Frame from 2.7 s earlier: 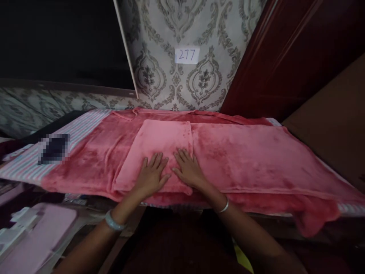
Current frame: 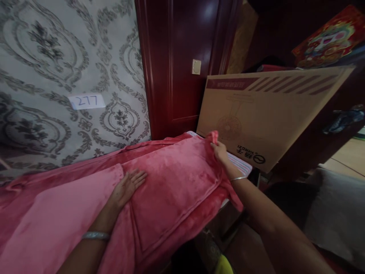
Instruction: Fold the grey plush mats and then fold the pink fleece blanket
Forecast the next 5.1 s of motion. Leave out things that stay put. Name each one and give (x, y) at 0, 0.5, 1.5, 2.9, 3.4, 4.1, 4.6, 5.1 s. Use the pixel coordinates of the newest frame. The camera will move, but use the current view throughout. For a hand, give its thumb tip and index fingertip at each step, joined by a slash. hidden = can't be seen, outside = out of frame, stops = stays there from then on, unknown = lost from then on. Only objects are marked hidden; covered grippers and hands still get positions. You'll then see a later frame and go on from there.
small pink fleece blanket: (137, 196) (122, 212) (119, 217) (124, 210) (127, 209) (122, 214) (122, 212) (125, 221)
left hand: (131, 171)/(139, 170) (132, 172)/(137, 168) (145, 165)/(145, 157) (139, 172)/(139, 165) (140, 172)/(136, 159) (161, 192)/(160, 176) (164, 204)/(165, 190) (172, 249)/(170, 216)

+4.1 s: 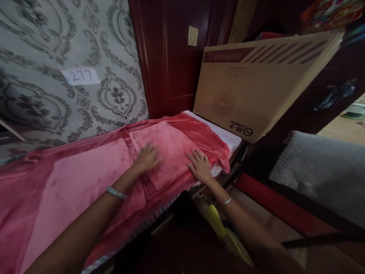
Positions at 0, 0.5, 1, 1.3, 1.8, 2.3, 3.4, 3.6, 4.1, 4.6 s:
small pink fleece blanket: (128, 175) (128, 175) (131, 178) (134, 173) (136, 171) stops
left hand: (160, 160)/(158, 148) (163, 168)/(163, 158) (170, 194)/(168, 174) (162, 187)/(165, 176) (156, 180)/(162, 177) (151, 178)/(155, 175) (156, 172)/(156, 160) (155, 168)/(155, 156) (151, 172)/(155, 169) (155, 178)/(159, 176)
right hand: (188, 162)/(186, 153) (190, 163)/(187, 155) (179, 162)/(176, 157) (180, 166)/(176, 159) (182, 168)/(176, 161) (180, 172)/(174, 164) (184, 168)/(178, 157) (184, 164)/(179, 155) (188, 159)/(183, 156) (195, 159)/(190, 155)

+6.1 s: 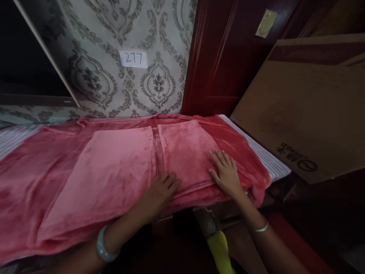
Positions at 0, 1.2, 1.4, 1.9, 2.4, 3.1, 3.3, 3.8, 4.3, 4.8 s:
left hand: (167, 193)/(181, 182) (127, 200)/(133, 186) (129, 205)/(134, 191) (130, 206)/(135, 191) (117, 208)/(120, 188) (111, 215)/(119, 195) (113, 212)/(121, 202) (126, 210)/(136, 194) (134, 205)/(141, 198) (143, 209)/(149, 200)
right hand: (211, 167)/(211, 154) (183, 178)/(178, 167) (170, 190)/(161, 178) (153, 195)/(148, 177) (153, 184)/(146, 174) (154, 188)/(149, 181) (157, 189)/(149, 181) (156, 190)/(148, 176) (157, 188)/(148, 174) (147, 190)/(143, 177)

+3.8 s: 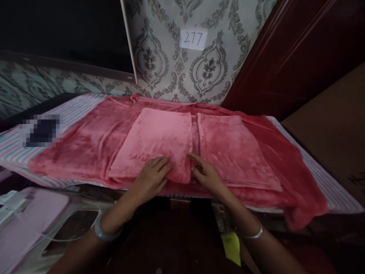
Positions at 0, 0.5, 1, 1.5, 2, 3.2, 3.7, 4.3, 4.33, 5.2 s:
left hand: (164, 176)/(174, 166) (174, 174)/(182, 170) (181, 179)/(187, 174) (147, 173)/(148, 156) (144, 165)/(144, 152) (134, 169)/(143, 162) (167, 168)/(172, 161) (144, 166)/(154, 161) (142, 165)/(152, 160) (168, 177)/(177, 163)
right hand: (192, 168)/(185, 154) (192, 167)/(185, 153) (184, 166)/(181, 154) (190, 163)/(183, 146) (193, 153)/(187, 152) (187, 169)/(184, 170) (191, 168)/(188, 169) (193, 171)/(188, 173) (193, 171)/(188, 173) (187, 173)/(185, 167)

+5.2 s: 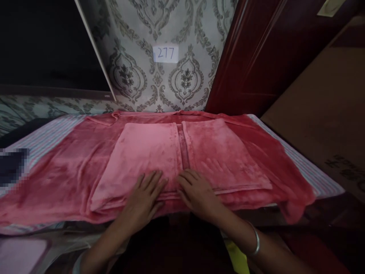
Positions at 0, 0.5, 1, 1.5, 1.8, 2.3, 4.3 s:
left hand: (160, 198)/(167, 180) (163, 200)/(169, 181) (177, 200)/(184, 181) (192, 197)/(205, 182) (191, 199)/(204, 185) (208, 158)/(204, 140) (202, 179)/(199, 164)
right hand: (179, 190)/(176, 184) (189, 193)/(182, 174) (194, 189)/(193, 172) (234, 174)/(232, 161) (253, 161)/(251, 156) unknown

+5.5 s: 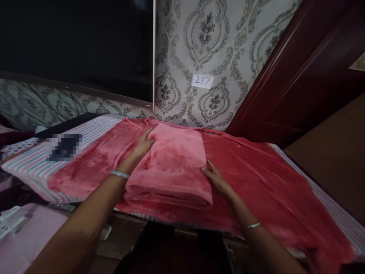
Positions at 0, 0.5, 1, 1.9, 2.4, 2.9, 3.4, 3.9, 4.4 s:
small pink fleece blanket: (172, 163) (172, 163) (182, 160) (203, 174) (199, 169) (189, 165) (195, 165) stops
right hand: (201, 166)/(202, 159) (202, 175)/(197, 168) (218, 161)/(212, 152) (246, 164)/(234, 166) (240, 162)/(234, 159) unknown

